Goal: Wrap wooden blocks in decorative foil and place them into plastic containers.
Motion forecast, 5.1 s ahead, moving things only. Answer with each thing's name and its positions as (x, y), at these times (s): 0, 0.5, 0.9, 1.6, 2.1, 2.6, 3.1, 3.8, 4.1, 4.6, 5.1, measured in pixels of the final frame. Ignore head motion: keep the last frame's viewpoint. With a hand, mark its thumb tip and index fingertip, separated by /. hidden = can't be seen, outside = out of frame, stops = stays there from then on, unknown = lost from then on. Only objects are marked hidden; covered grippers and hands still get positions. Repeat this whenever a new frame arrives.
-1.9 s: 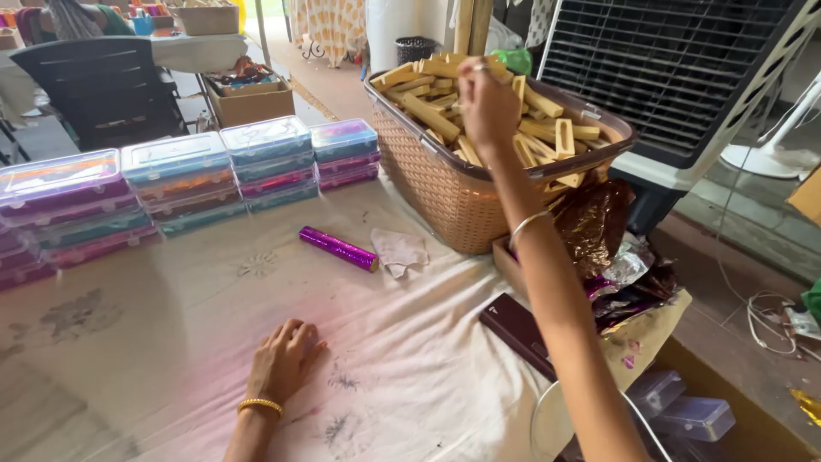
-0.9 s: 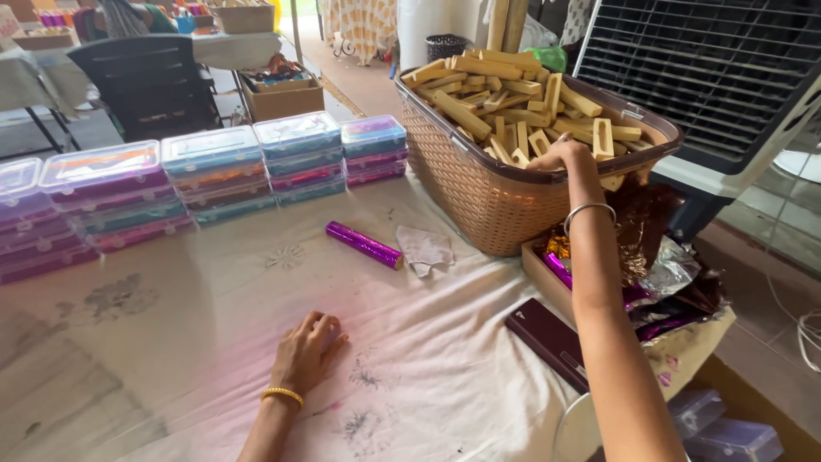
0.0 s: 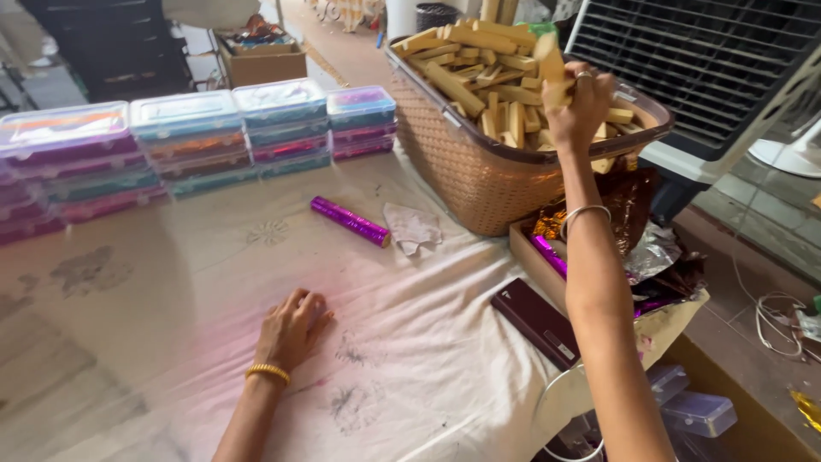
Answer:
slotted wooden block: (553, 77) (303, 270) (306, 300) (273, 282) (230, 267) (231, 265) (271, 280) (296, 273) (301, 268) (295, 274) (295, 277)
slotted wooden block: (550, 59) (277, 276) (267, 276) (261, 255) stops
small white cloth: (413, 228) (413, 228) (413, 228) (393, 224) (323, 256) (296, 251) (277, 247) (308, 256) (273, 292) (290, 275) (305, 260)
left hand: (329, 313)/(320, 303) (274, 293)/(219, 272) (271, 305)/(259, 286) (259, 303)/(238, 280) (215, 290)/(192, 285) (202, 288)/(190, 288) (256, 299)/(233, 289) (291, 301)/(270, 283) (264, 312)/(257, 293) (273, 308)/(261, 286) (280, 303)/(265, 285)
right hand: (538, 87)/(545, 86) (311, 295)/(322, 268) (310, 269)/(314, 246) (388, 227)/(409, 216) (324, 259)/(327, 242) (306, 254)/(307, 245) (287, 253)/(290, 237) (317, 262)/(310, 254) (296, 293)/(277, 287) (304, 281)/(296, 276) (312, 263)/(311, 257)

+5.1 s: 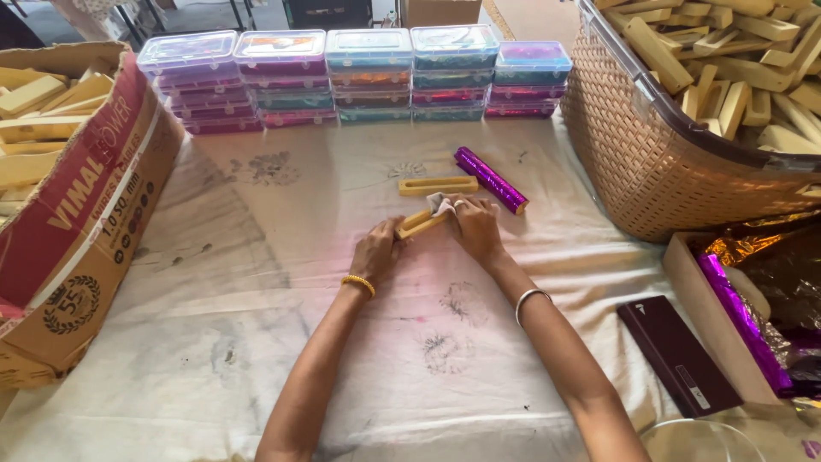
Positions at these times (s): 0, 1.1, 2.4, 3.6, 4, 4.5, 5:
small white cloth: (443, 204) (456, 200) (421, 212) (478, 180) (416, 215) (452, 198) (403, 221)
left hand: (409, 237)/(401, 217) (410, 240)/(401, 219) (408, 239)/(399, 223) (408, 234)/(399, 212) (398, 238)/(385, 196) (410, 237)/(385, 195) (392, 239)/(377, 193)
right hand: (447, 209)/(448, 203) (450, 204)/(447, 195) (426, 210)/(418, 204) (483, 177)/(488, 170) (403, 221)/(396, 216) (448, 206)/(453, 195) (384, 253)/(390, 217)

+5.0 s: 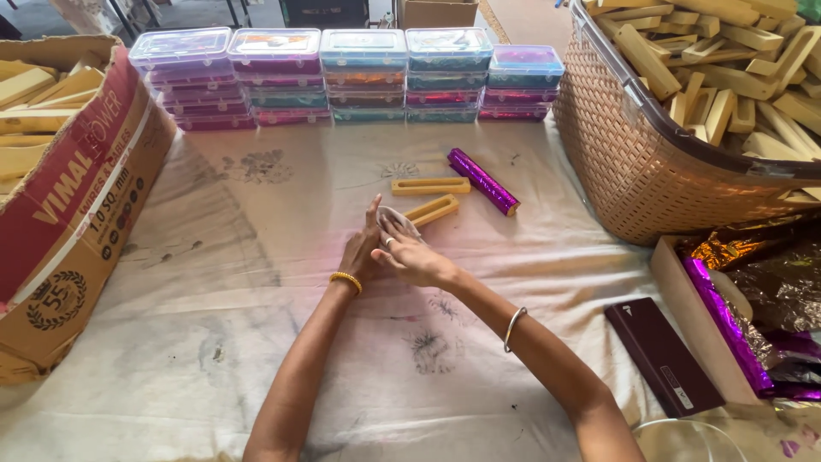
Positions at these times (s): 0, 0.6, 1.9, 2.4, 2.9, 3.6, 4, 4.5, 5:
small white cloth: (396, 223) (437, 204) (404, 209) (446, 192) (398, 211) (445, 192) (397, 200) (408, 205) (443, 203)
left hand: (385, 241)/(371, 195) (395, 235)/(381, 201) (395, 232)/(378, 194) (404, 230)/(387, 197) (382, 231)/(377, 193) (395, 222)/(392, 202) (391, 220)/(376, 196) (395, 223)/(383, 201) (386, 215)/(375, 196)
right hand: (377, 254)/(384, 219) (436, 218)/(445, 187) (408, 228)/(397, 203) (440, 201)/(442, 201) (399, 219)/(393, 202) (452, 192)/(457, 185) (403, 216)/(395, 192) (426, 208)/(426, 203) (452, 208)/(457, 209)

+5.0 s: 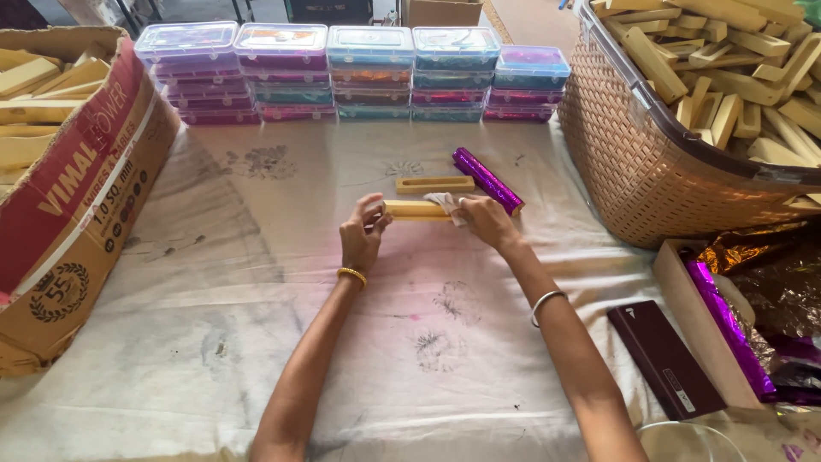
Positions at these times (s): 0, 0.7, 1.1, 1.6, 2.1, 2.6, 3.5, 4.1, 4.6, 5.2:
slotted wooden block: (422, 210) (422, 213) (419, 212) (430, 211) (414, 211) (418, 213) (426, 222) (421, 224) stops
small white cloth: (448, 205) (411, 205) (452, 206) (409, 209) (451, 201) (403, 206) (381, 210) (424, 211) (444, 223) (433, 229)
left hand: (390, 217)/(380, 197) (393, 219)/(386, 189) (384, 212)/(378, 206) (402, 226)/(374, 189) (394, 223)/(376, 198) (367, 203)/(392, 205) (369, 214)/(391, 203) (378, 211)/(390, 200) (396, 216)/(393, 206) (411, 239)/(394, 194)
right hand: (457, 210)/(462, 211) (434, 212)/(416, 203) (460, 206)/(466, 211) (419, 216)/(407, 214) (448, 220)/(451, 214) (402, 229)/(392, 201) (387, 251)/(375, 214) (416, 229)/(406, 205) (441, 228)/(439, 213) (422, 227)/(421, 214)

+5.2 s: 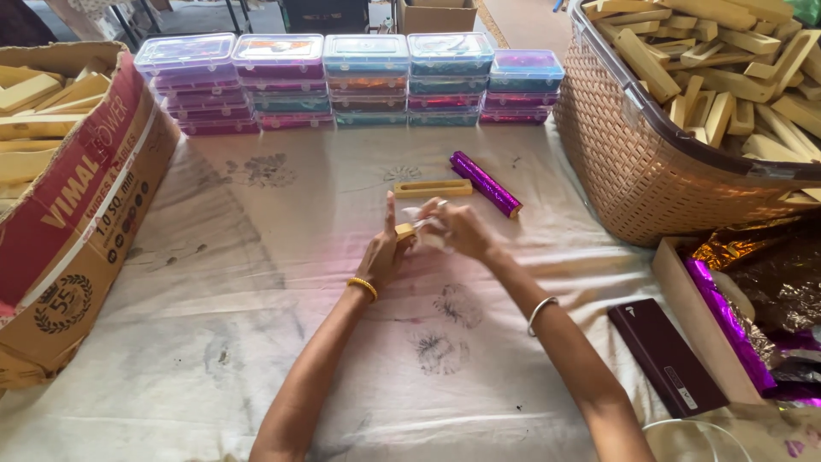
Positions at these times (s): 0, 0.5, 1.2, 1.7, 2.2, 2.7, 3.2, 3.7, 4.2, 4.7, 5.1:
slotted wooden block: (418, 228) (417, 221) (418, 230) (423, 230) (421, 240) (436, 225) (436, 226) (436, 224) (433, 223) stops
small white cloth: (428, 230) (458, 208) (393, 224) (455, 218) (436, 240) (426, 232) (464, 216) (458, 215) (418, 216) (453, 205) (462, 194)
left hand: (407, 240)/(389, 196) (403, 224)/(387, 201) (391, 219)/(387, 204) (420, 241)/(410, 214) (420, 253)/(406, 210) (409, 247)/(397, 225) (412, 244)/(399, 221) (412, 242)/(399, 221) (403, 239)/(392, 221) (397, 234)/(384, 217) (412, 248)/(411, 221)
right hand: (417, 227)/(417, 215) (456, 215)/(446, 195) (406, 239)/(394, 221) (452, 213)/(453, 210) (422, 236)/(421, 223) (417, 231)/(418, 225) (455, 219)/(457, 209) (454, 221)/(450, 211) (416, 235)/(415, 208) (442, 228)/(450, 196) (474, 180)/(465, 191)

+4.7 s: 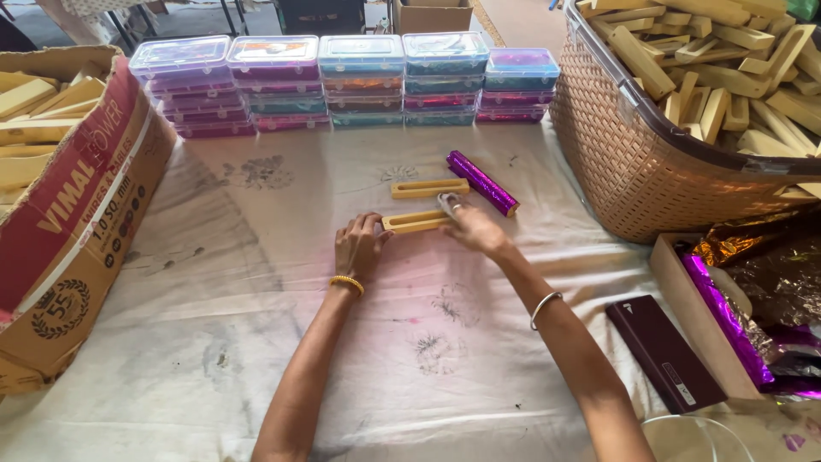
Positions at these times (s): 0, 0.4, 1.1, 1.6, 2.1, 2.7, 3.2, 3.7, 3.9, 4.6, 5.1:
slotted wooden block: (419, 221) (425, 221) (413, 209) (420, 227) (426, 236) (428, 235) (408, 226) (420, 235) (421, 236) (428, 235) (422, 223)
small white cloth: (449, 204) (458, 193) (462, 190) (442, 193) (446, 211) (451, 215) (425, 191) (447, 220) (449, 214) (451, 207) (443, 196)
left hand: (393, 233)/(379, 217) (408, 248)/(407, 221) (392, 224)/(381, 228) (416, 237)/(406, 235) (427, 247)/(407, 240) (425, 247)/(405, 236) (411, 233)/(391, 230) (417, 246)/(398, 236) (417, 248)/(402, 236) (424, 248)/(410, 242) (416, 240)/(398, 237)
right hand: (438, 228)/(445, 195) (470, 179)/(461, 190) (479, 183)/(466, 174) (437, 220)/(449, 182) (450, 204)/(447, 196) (456, 200)/(445, 213) (430, 234)/(416, 204) (447, 208)/(444, 206) (449, 204)/(447, 207) (459, 202)/(447, 200) (443, 210)/(446, 187)

